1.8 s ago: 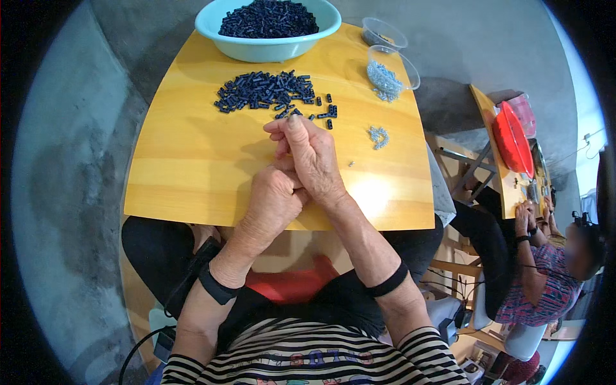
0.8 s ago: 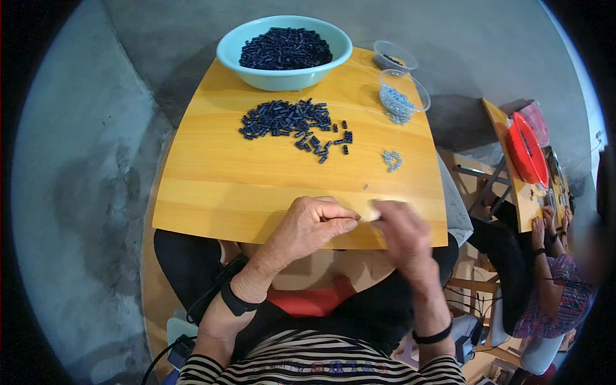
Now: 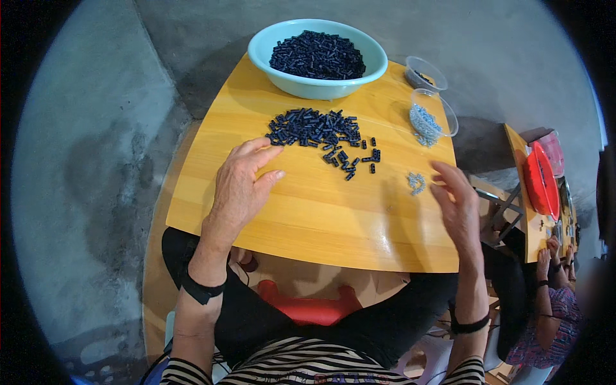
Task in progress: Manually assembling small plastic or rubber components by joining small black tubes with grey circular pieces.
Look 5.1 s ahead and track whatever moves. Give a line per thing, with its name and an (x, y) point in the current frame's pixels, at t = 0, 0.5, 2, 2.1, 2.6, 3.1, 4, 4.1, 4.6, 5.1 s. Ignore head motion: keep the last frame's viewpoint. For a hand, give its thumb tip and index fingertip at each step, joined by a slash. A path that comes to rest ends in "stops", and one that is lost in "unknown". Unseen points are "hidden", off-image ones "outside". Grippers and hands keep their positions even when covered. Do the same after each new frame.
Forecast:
left hand: (276, 175)/(276, 150) (283, 173)/(276, 139) (280, 171)/(267, 134) (280, 171)/(265, 131) (323, 192)/(316, 144) (351, 234)/(361, 205) (339, 191)/(340, 180) (354, 198)/(355, 186) (389, 209)/(386, 203) (398, 194)/(396, 191)
right hand: (434, 187)/(436, 166) (356, 133)/(350, 119) (356, 137)/(351, 132) (354, 136)/(352, 131) (349, 141)/(352, 138) (401, 174)/(404, 177) (382, 229)/(383, 220) (377, 242)/(375, 232) (399, 225)/(400, 222) (398, 227)/(399, 225)

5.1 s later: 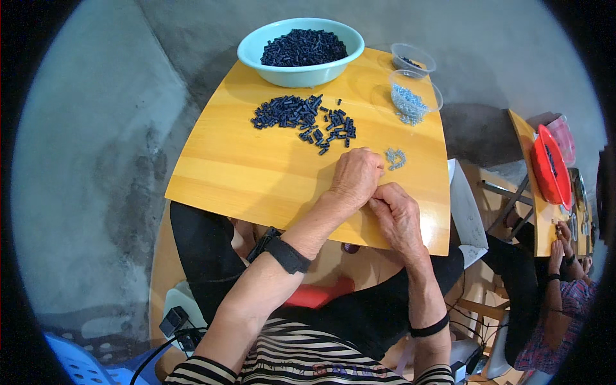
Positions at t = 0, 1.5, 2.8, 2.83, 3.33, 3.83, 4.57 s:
small black tube: (323, 151) (321, 151) (329, 185) (329, 186) (322, 188) (327, 182) (323, 191)
short black tube: hidden hidden (365, 177) (367, 177) (359, 179) (340, 186) (336, 191)
left hand: (378, 171)/(376, 168) (324, 158)/(322, 146) (327, 191)/(337, 184) (327, 191)/(336, 185) (317, 182)/(325, 182) (319, 180)/(329, 176) (321, 198)/(327, 190)
right hand: (374, 202)/(374, 199) (356, 180)/(358, 175) (373, 173)/(365, 176) (374, 173)/(366, 176) (372, 173)/(358, 175) (354, 183)/(340, 182) (349, 188)/(337, 188)

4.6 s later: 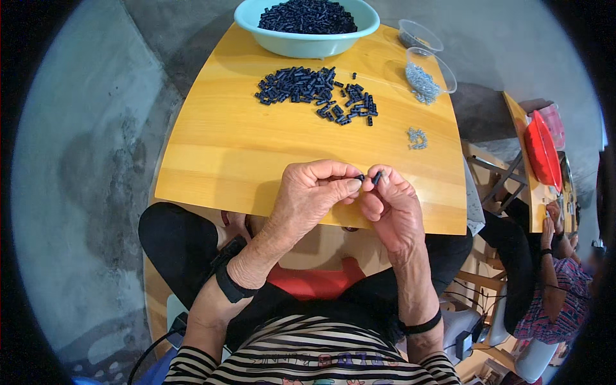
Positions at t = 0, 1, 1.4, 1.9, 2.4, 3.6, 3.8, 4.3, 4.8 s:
small black tube: (359, 178) (357, 183) (350, 188) (359, 188) (359, 191) stops
short black tube: (376, 178) (372, 184) (377, 163) (383, 141) stops
small grey circular piece: hidden hidden hidden hidden hidden (380, 188) (380, 190) (375, 192) (371, 197)
left hand: (355, 185)/(358, 175) (353, 188)/(354, 180) (345, 192)/(348, 187) (353, 192)/(354, 187) (353, 194)/(355, 189) (353, 194)/(355, 187) (354, 196)/(355, 188) (348, 195)/(352, 188) (347, 195)/(351, 187)
right hand: (386, 173)/(372, 173) (379, 177)/(369, 177) (384, 164)/(385, 159) (424, 143)/(425, 138) (414, 147)/(415, 145) (389, 182)/(378, 180) (389, 184)/(378, 182) (386, 187)/(373, 186) (381, 192)/(370, 186)

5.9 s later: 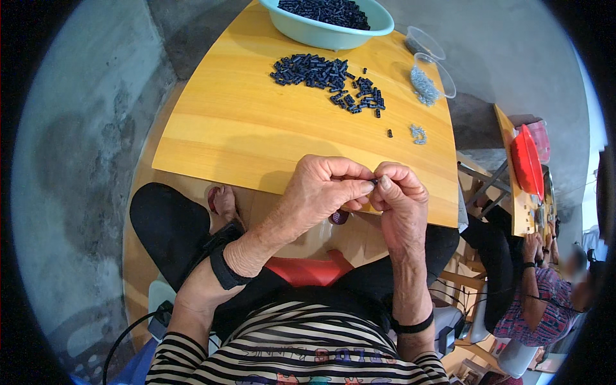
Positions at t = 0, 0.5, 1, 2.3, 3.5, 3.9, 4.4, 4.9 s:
right hand: (383, 179)/(382, 173) (379, 189)/(384, 183) (377, 188)/(381, 183) (378, 187)/(380, 185) (388, 184)/(379, 168) (389, 183)/(381, 169) (381, 183)/(377, 173) (375, 184)/(373, 174)

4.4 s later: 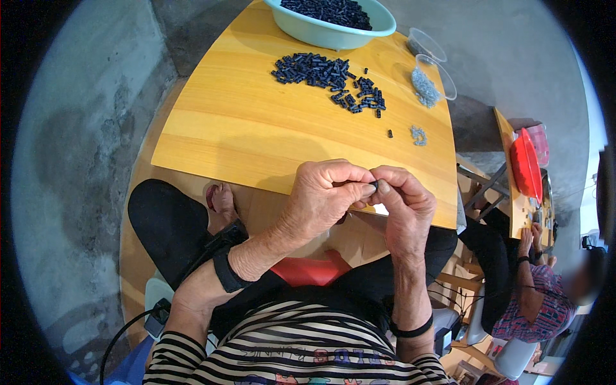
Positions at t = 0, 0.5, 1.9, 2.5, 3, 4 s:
small black tube: (373, 184) hidden (362, 169) (361, 172) (361, 168) (360, 161)
short black tube: (390, 134) (390, 134) (370, 169) (367, 170) (366, 167) (365, 161)
left hand: (369, 189)/(371, 184) (366, 185)/(371, 181) (358, 175)/(359, 169) (362, 177)/(362, 174) (362, 170)/(360, 172) (359, 168)/(359, 169)
right hand: (382, 183)/(378, 173) (375, 184)/(373, 174) (374, 163)/(371, 163) (370, 162)/(369, 164) (359, 167)/(364, 165) (369, 157)/(365, 154)

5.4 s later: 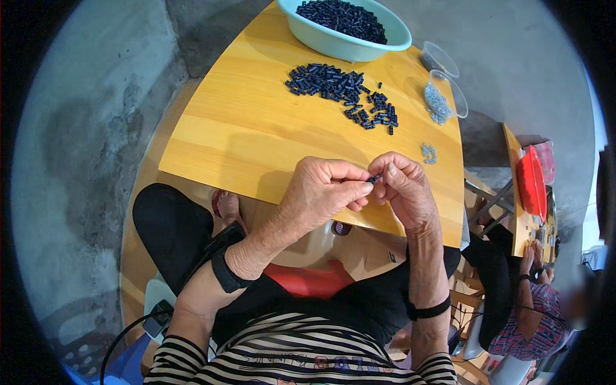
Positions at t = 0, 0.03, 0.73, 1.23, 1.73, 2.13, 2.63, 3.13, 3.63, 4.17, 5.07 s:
left hand: (368, 185)/(370, 182) (368, 185)/(370, 182) (375, 190)/(376, 186) (369, 191)/(366, 184) (369, 191)/(364, 184) (368, 190)/(362, 185) (360, 191)/(353, 184) (364, 189)/(355, 182) (368, 187)/(360, 182) stops
right hand: (387, 164)/(374, 172) (386, 164)/(374, 171) (380, 174)/(378, 172) (370, 178)/(371, 177) (366, 183)/(367, 180) (366, 182)/(366, 180) (358, 182)/(358, 179) (363, 178)/(360, 176) (365, 176)/(364, 177) (374, 173)/(368, 174) (356, 123)/(338, 130)

